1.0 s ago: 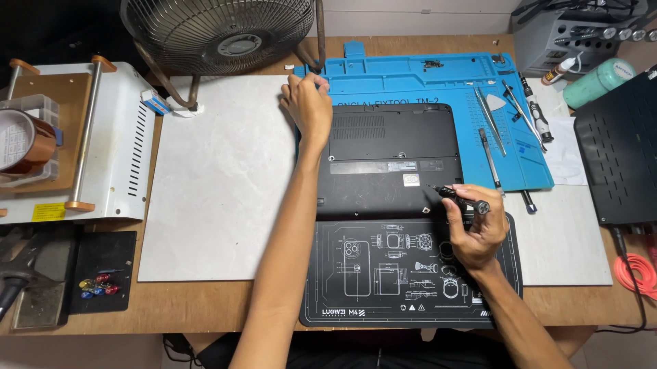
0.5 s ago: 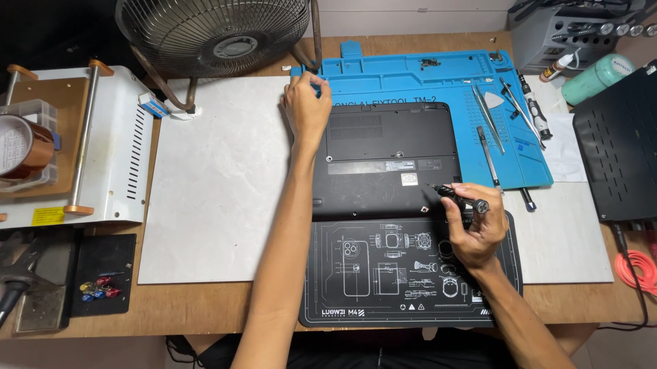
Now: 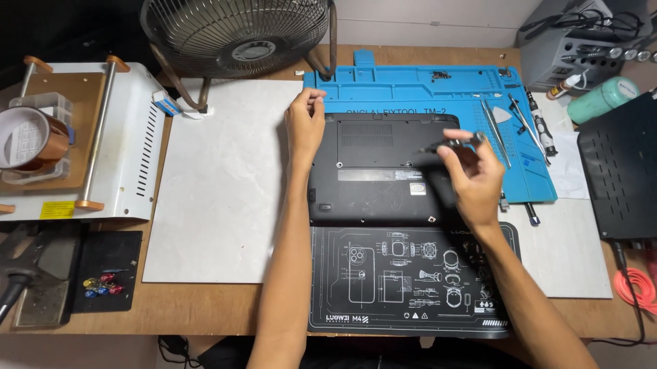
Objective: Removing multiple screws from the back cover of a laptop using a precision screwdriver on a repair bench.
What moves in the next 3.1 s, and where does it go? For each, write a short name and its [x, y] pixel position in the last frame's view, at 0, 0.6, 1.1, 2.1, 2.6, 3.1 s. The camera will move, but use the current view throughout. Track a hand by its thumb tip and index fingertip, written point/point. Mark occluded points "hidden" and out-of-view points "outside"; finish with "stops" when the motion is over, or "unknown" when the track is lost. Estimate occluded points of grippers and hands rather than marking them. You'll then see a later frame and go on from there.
black precision screwdriver: [452, 145] [373, 88] [383, 74] [367, 83] [367, 84] [385, 69]
left hand: [317, 99]/[326, 97] [323, 101]/[331, 99] [325, 102]/[333, 100] [337, 101]/[339, 92] stops
right hand: [442, 148]/[448, 133] [363, 91]/[365, 83] [376, 76]/[381, 67] [360, 92]/[365, 78] [359, 91]/[367, 79] [378, 65]/[385, 61]

